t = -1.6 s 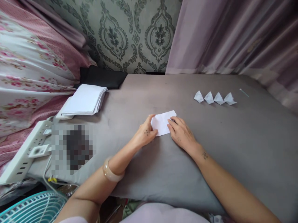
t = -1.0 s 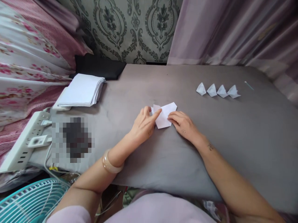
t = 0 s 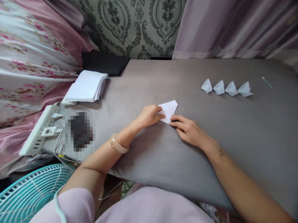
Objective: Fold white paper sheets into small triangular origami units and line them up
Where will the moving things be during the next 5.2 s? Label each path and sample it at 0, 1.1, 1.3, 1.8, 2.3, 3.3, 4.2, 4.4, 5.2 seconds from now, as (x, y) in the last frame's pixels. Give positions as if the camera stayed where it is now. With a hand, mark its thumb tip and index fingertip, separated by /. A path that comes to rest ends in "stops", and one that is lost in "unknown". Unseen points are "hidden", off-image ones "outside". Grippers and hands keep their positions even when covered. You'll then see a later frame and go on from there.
left hand: (164, 115)/(160, 118) (159, 112)/(155, 112) (160, 112)/(152, 113) (145, 109)/(147, 108) (161, 118)/(162, 114) (166, 120)/(168, 114) (166, 121)/(164, 106) (166, 121)/(163, 109) (160, 121)/(159, 113)
right hand: (177, 126)/(168, 125) (177, 124)/(166, 125) (176, 123)/(166, 125) (176, 123)/(167, 125) (168, 126)/(164, 125) (169, 110)/(168, 103) (168, 112)/(165, 111) (170, 113)/(167, 111) (177, 117)/(172, 115)

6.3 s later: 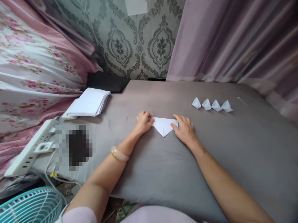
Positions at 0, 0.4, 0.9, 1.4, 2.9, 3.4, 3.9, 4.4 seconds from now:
white folded paper sheet: (163, 126) (164, 125) (167, 123) (168, 126) (168, 123) stops
left hand: (153, 120)/(152, 118) (156, 116)/(153, 116) (159, 121)/(156, 119) (158, 126)/(157, 128) (155, 124)/(153, 127) (155, 125)/(153, 127) (154, 125)/(159, 120) (162, 133)/(165, 129)
right hand: (173, 124)/(173, 115) (174, 123)/(181, 110) (176, 125)/(175, 121) (183, 129)/(177, 130) (180, 126)/(185, 132) (180, 127)/(184, 132) (181, 127)/(183, 128) (171, 136)/(170, 127)

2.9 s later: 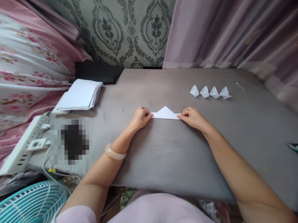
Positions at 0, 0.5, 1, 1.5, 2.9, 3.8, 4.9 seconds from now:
white folded paper sheet: (165, 113) (165, 114) (166, 113) (167, 114) (176, 118) (175, 121) (156, 111)
left hand: (152, 115)/(150, 118) (152, 116)/(151, 118) (151, 116)/(156, 111) (159, 123)/(162, 120) (174, 111)/(175, 113) (173, 111)/(174, 108) (155, 100)/(156, 95)
right hand: (178, 116)/(183, 121) (177, 116)/(182, 121) (179, 117)/(181, 117) (169, 125)/(168, 117) (192, 113)/(192, 109) (182, 117)/(180, 115) (159, 105)/(154, 93)

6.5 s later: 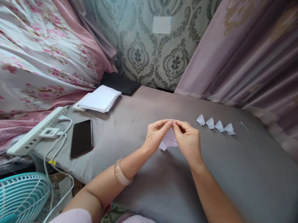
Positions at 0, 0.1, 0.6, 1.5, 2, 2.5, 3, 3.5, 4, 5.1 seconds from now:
white folded paper sheet: (169, 138) (168, 137) (166, 137) (168, 135) (163, 137) (162, 137) (167, 136) (167, 137) (167, 139) (185, 142)
left hand: (174, 123)/(175, 121) (172, 121)/(173, 121) (169, 118)/(172, 119) (169, 120)/(167, 121) (168, 120)/(165, 121) (168, 120)/(168, 118) (171, 121)/(168, 121) (171, 121)/(169, 122) (170, 121)/(167, 122) (179, 139)/(184, 139)
right hand: (173, 123)/(170, 122) (172, 124)/(168, 123) (168, 124)/(174, 126) (169, 124)/(167, 118) (169, 126)/(165, 116) (172, 130)/(165, 116) (175, 122)/(169, 120) (170, 124)/(168, 123) (168, 125)/(167, 125) (172, 131)/(172, 134)

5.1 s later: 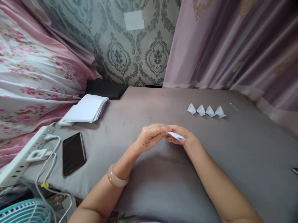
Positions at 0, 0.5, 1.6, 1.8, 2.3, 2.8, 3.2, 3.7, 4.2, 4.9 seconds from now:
white folded paper sheet: (175, 135) (161, 123) (154, 129) (155, 129) (157, 129) (161, 131) (163, 131) (155, 134) stops
left hand: (168, 133)/(173, 132) (160, 120)/(162, 119) (155, 118)/(154, 110) (156, 118)/(155, 110) (158, 119)/(158, 111) (160, 121)/(161, 113) (162, 122)/(163, 114) (155, 117)/(157, 117) (152, 115)/(154, 116) (154, 116)/(154, 117)
right hand: (162, 127)/(163, 129) (165, 115)/(168, 113) (157, 122)/(154, 111) (158, 121)/(155, 111) (161, 117)/(158, 112) (162, 115)/(161, 116) (162, 114)/(162, 115) (157, 121)/(154, 119) (155, 122)/(160, 125) (153, 121)/(155, 116)

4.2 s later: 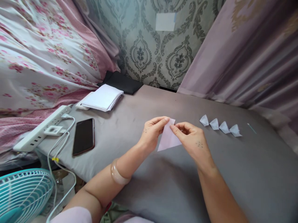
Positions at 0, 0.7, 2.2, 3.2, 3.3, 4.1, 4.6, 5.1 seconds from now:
white folded paper sheet: (168, 137) (168, 137) (164, 142) (169, 143) (169, 143) (171, 145) (178, 139) (168, 130)
left hand: (170, 118)/(170, 120) (171, 120)/(170, 121) (171, 121)/(171, 120) (173, 124)/(169, 126) (173, 124)/(168, 126) (173, 128)/(171, 129) (178, 135)/(177, 134) (169, 133)/(170, 131)
right hand: (171, 126)/(173, 129) (170, 124)/(170, 120) (173, 132)/(168, 117) (170, 126)/(167, 127) (170, 126)/(167, 127) (172, 131)/(171, 133) (183, 128)/(181, 130) (172, 131)/(177, 122)

